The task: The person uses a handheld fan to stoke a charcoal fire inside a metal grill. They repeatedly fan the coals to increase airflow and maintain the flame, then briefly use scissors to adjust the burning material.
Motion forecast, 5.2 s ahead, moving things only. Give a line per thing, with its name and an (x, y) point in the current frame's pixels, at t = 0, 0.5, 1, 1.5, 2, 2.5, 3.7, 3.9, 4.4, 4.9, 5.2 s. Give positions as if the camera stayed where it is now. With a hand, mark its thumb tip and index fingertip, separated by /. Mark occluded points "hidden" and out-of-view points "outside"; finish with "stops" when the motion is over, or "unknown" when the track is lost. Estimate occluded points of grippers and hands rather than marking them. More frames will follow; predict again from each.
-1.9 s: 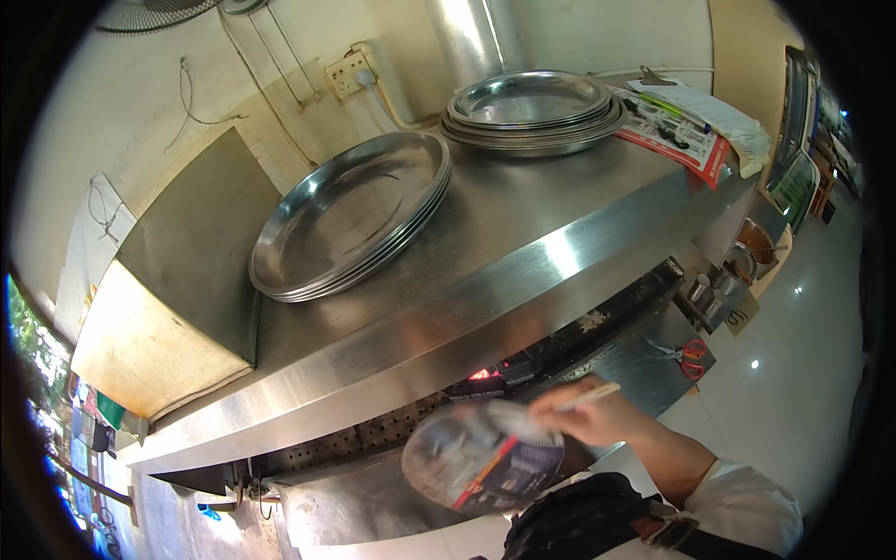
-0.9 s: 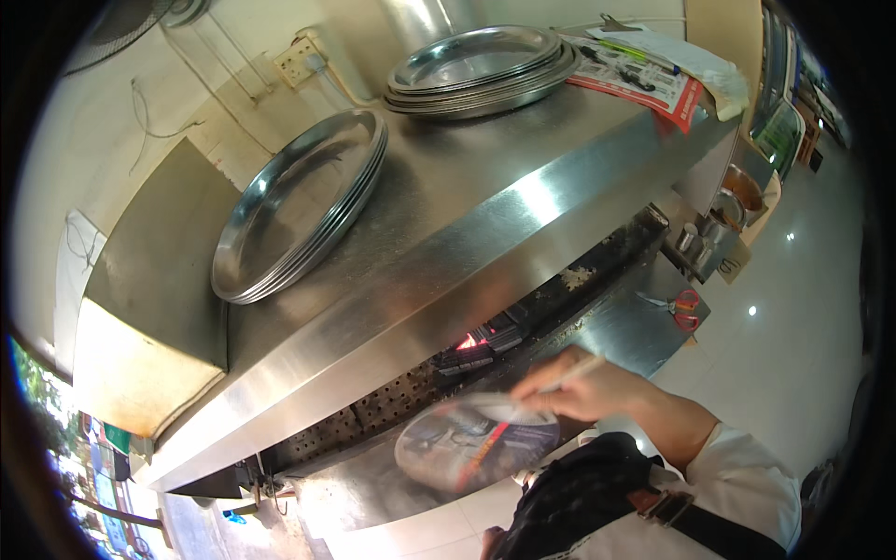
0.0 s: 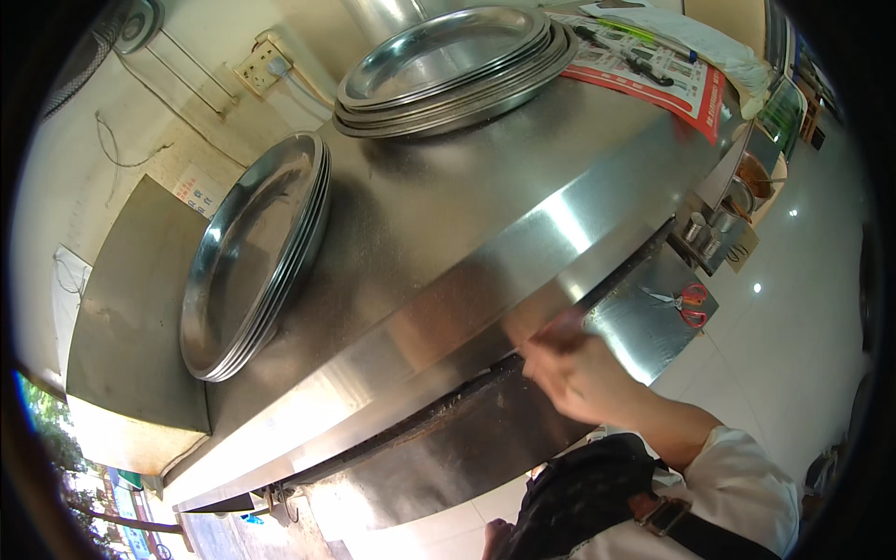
round red printed hand fan: (563, 328) (572, 317) (454, 485) (446, 470) (336, 490) (420, 440) (380, 433) (440, 418) (465, 411) (485, 408) (392, 417)
left hand: (513, 521)/(509, 524) (513, 525)/(511, 529) (495, 512)/(487, 503) (504, 500)/(486, 503) (334, 525)/(330, 514) (405, 478)/(402, 465) (427, 446)/(429, 435) (434, 450)/(438, 444) (449, 439)/(449, 429) (448, 443)/(456, 437) (434, 442)/(439, 442)
right hand: (533, 370)/(523, 351) (543, 358)/(533, 339) (504, 458)/(485, 441) (492, 520)/(486, 503) (585, 460)/(579, 446) (672, 457)/(676, 452) (659, 446)/(660, 441) (656, 450)/(657, 445) (666, 440)/(671, 435) stops

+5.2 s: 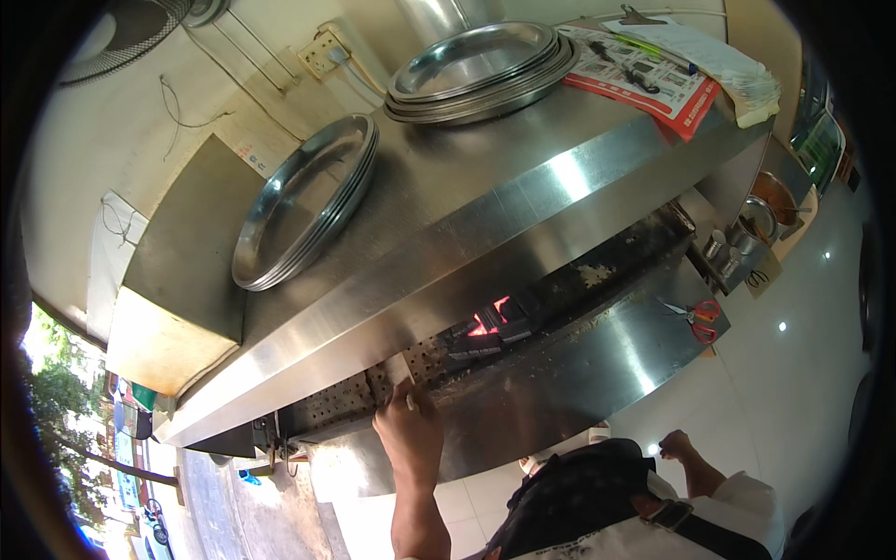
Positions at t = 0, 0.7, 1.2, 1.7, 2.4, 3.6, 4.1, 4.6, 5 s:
round red printed hand fan: (399, 370) (525, 364) (521, 371) (518, 370) (533, 380) (535, 392) (538, 396) (521, 386) (425, 377)
left hand: (433, 399)/(438, 399) (449, 401)/(456, 402) (448, 398)/(457, 399) (435, 394)/(443, 392) (434, 383)/(442, 381) (427, 383)/(437, 379) (451, 397)/(459, 394) (440, 395)/(445, 396) (408, 390)/(412, 394)

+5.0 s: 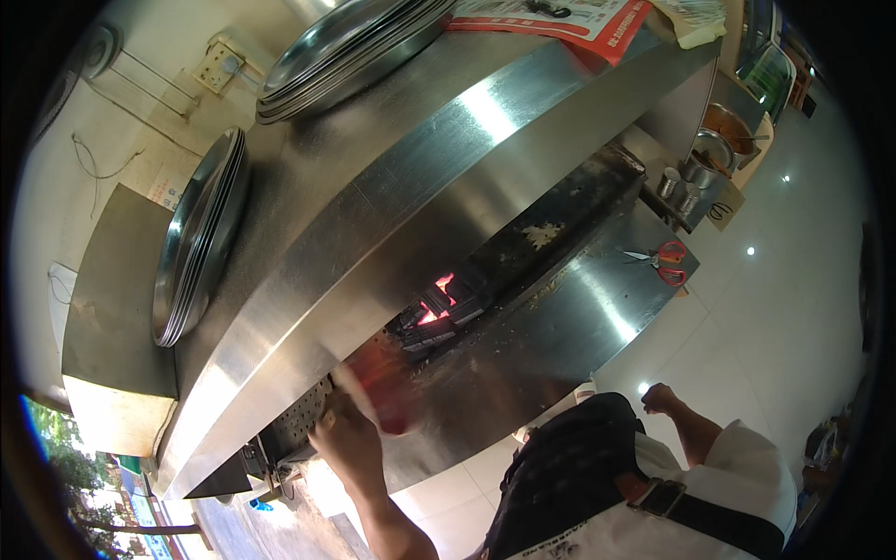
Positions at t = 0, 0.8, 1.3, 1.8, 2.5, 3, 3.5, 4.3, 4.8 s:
round red printed hand fan: (375, 384) (371, 376) (430, 370) (449, 364) (453, 364) (482, 364) (497, 368) (450, 348) (469, 353)
left hand: (359, 401)/(366, 403) (371, 391)/(374, 388) (376, 405)/(386, 401) (372, 405)/(385, 399) (390, 400)/(395, 393) (401, 406)/(409, 394) (383, 390)/(390, 384) (383, 387)/(387, 378) (373, 385)/(379, 382)

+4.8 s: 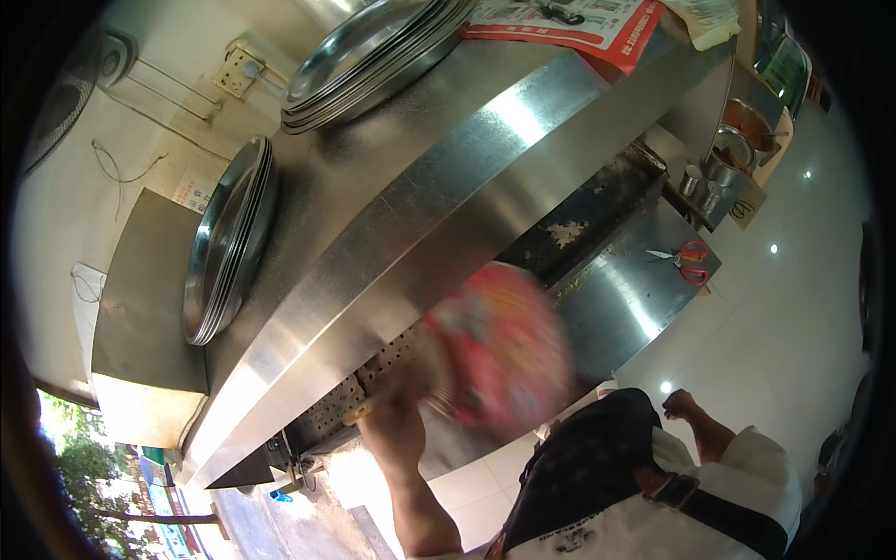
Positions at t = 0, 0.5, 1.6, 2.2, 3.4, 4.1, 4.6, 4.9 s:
round red printed hand fan: (494, 350) (461, 360) hidden (471, 363) (403, 371) (517, 368) (438, 352) (517, 366)
left hand: (400, 380)/(405, 377) (384, 388)/(388, 383) (366, 390)/(378, 389) (393, 402)/(399, 387) (384, 396)/(391, 389) (403, 404)/(417, 394) (401, 390)/(410, 381) (392, 391)/(411, 382)

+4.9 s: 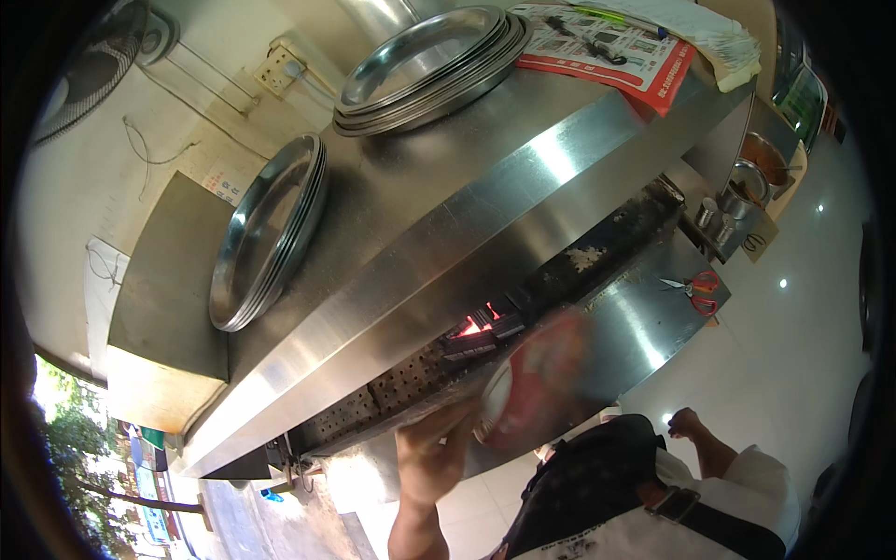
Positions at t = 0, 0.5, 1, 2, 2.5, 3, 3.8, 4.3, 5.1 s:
round red printed hand fan: (535, 381) (464, 382) (435, 364) (375, 388) (409, 386) (382, 392) (374, 390) (357, 405) (401, 393)
left hand: (410, 399)/(430, 390) (403, 410)/(421, 400) (413, 406)/(431, 390) (401, 403)/(404, 390) (435, 416)/(451, 394) (442, 413)/(447, 403) (406, 395)/(407, 382) (395, 408)/(403, 386) (403, 407)/(403, 394)

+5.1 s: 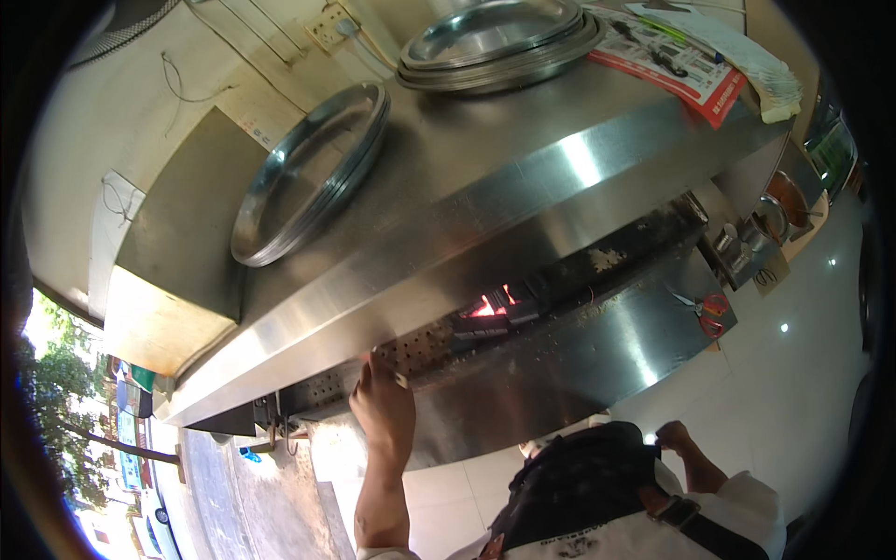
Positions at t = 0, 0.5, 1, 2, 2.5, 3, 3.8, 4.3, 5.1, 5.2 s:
round red printed hand fan: (412, 363) (440, 359) (524, 357) (404, 356) (429, 356) (452, 356) (484, 356) (518, 360) (473, 350) hidden
left hand: (411, 378)/(413, 365) (415, 377)/(425, 375) (429, 396)/(441, 380) (403, 376)/(413, 356) (396, 386)/(406, 368) (397, 367)/(408, 359) (394, 369)/(399, 364) (406, 373)/(419, 366) (387, 365)/(396, 360) (370, 365)/(382, 363)

